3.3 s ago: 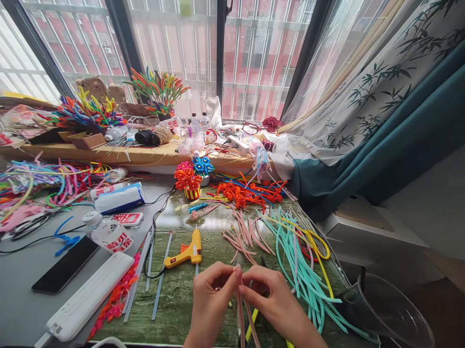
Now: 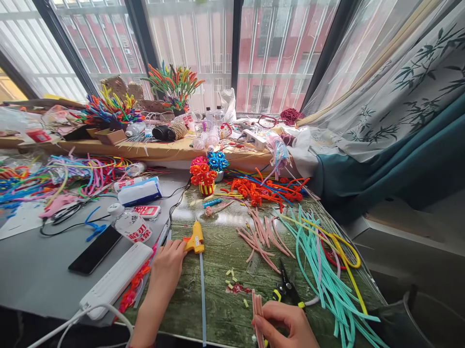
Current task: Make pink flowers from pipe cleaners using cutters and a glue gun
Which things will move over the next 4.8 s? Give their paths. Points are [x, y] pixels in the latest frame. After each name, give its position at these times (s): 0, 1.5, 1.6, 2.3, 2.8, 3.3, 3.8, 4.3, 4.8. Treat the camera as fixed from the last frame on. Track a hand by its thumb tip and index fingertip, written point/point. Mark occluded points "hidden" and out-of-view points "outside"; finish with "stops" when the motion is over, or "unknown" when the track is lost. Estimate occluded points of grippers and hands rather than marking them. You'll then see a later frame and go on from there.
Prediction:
bundle of pink pipe cleaners: hidden hidden [261, 312] [281, 246] [247, 207] [242, 199] [243, 197] [246, 201] [242, 199]
yellow hot glue gun: [194, 242] [193, 215] stops
left hand: [183, 251]/[188, 249] [187, 225]/[186, 222] [187, 225]/[186, 221] [220, 214]/[223, 212] [252, 191]/[253, 193] [248, 186]/[247, 191] [249, 180]/[248, 191] [252, 187]/[249, 195] [243, 180]/[241, 187]

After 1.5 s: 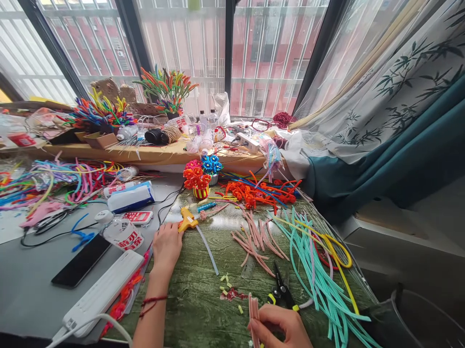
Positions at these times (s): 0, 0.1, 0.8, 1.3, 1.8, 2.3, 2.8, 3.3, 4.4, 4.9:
bundle of pink pipe cleaners: hidden [255, 319] [273, 251] [239, 212] [235, 204] [236, 202] [239, 206] [236, 203] [234, 196] [232, 191]
left hand: [181, 231]/[180, 228] [181, 231]/[179, 226] [214, 220]/[216, 217] [245, 196]/[245, 198] [241, 190]/[240, 195] [241, 184]/[240, 195] [245, 191]/[242, 199] [236, 184]/[234, 191] [238, 187]/[234, 198] [231, 183]/[230, 191]

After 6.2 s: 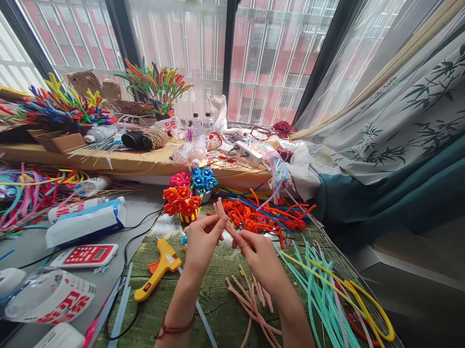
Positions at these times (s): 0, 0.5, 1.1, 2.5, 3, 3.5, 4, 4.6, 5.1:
bundle of pink pipe cleaners: [232, 230] [232, 231] [232, 230] [240, 233] [239, 233] [246, 241] [251, 245] [248, 244] [243, 239]
left hand: [230, 218]/[229, 229] [228, 217]/[226, 228] [232, 220]/[229, 229] [235, 227]/[243, 224] [236, 225]/[235, 232] [236, 234]/[240, 223] [240, 237]/[245, 226] [245, 238]/[247, 230] [239, 225]/[234, 243]
right hand: [234, 235]/[235, 252] [235, 236]/[231, 252] [240, 238]/[238, 254] [236, 235]/[241, 257] [236, 236]/[241, 257] [248, 226]/[247, 254] [251, 226]/[251, 255] [248, 234]/[254, 256] [239, 237]/[235, 257]

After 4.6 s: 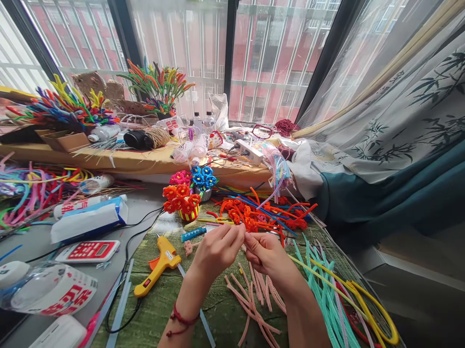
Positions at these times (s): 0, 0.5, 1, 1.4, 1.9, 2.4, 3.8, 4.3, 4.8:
bundle of pink pipe cleaners: [246, 242] [240, 237] [239, 239] [238, 235] [247, 237] [272, 232] [273, 227] [281, 223] [281, 223]
single pink pipe cleaner: hidden hidden hidden hidden hidden hidden [255, 221] [263, 225] [254, 232]
left hand: [242, 236]/[245, 228] [236, 223]/[231, 241] [235, 224]/[232, 248] [233, 221]/[232, 239] [244, 225]/[242, 245] [263, 320]/[261, 328] [252, 225]/[255, 227] [258, 229]/[260, 234] [255, 231]/[254, 242]
right hand: [245, 232]/[251, 254] [236, 235]/[232, 255] [235, 237]/[238, 259] [240, 236]/[238, 252] [242, 232]/[249, 255] [270, 222]/[265, 242] [272, 218]/[262, 238] [276, 217]/[269, 230] [266, 217]/[278, 239]

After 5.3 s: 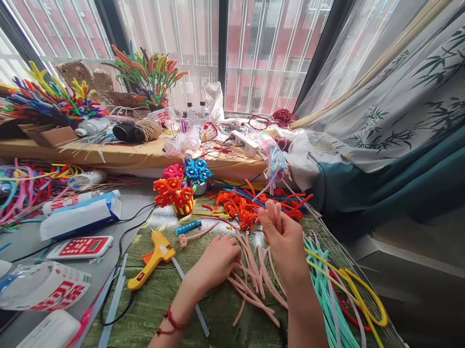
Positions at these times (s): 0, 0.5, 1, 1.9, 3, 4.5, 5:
bundle of pink pipe cleaners: [273, 216] [265, 225] [264, 226] [270, 225] [259, 215] [243, 225] [239, 223]
single pink pipe cleaner: [241, 226] [237, 227] [235, 227] [232, 230] [235, 219] [232, 216] [230, 216]
left hand: [239, 265]/[238, 266] [232, 226]/[232, 233] [234, 221]/[231, 227] [225, 234]/[223, 243] [234, 224]/[237, 228] [233, 221]/[238, 222] [231, 219]/[235, 221]
right hand: [257, 209]/[259, 225] [249, 221]/[258, 239] [251, 221]/[262, 242] [260, 220]/[265, 241] [255, 210]/[251, 224] [243, 215]/[244, 237] [241, 214]/[230, 221]

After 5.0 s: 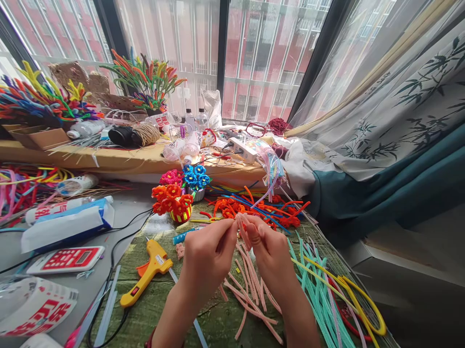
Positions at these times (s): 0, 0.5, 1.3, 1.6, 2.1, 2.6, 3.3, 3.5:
bundle of pink pipe cleaners: [245, 232] [250, 242] [254, 243] [248, 242] [245, 235] [242, 231] hidden hidden
single pink pipe cleaner: [235, 224] [240, 235] [239, 233] [239, 232] [228, 290] [223, 294] [225, 297] [230, 296]
left hand: [237, 228]/[240, 230] [242, 239]/[247, 244] [254, 249]/[254, 250] [244, 233]/[250, 237] [243, 231]/[247, 234] [232, 232]/[243, 223] [238, 227]/[243, 216] [238, 229]/[244, 222]
right hand: [246, 223]/[235, 229] [252, 227]/[265, 254] [243, 238]/[252, 258] [249, 234]/[245, 231] [247, 223]/[239, 230] [241, 227]/[233, 226] stops

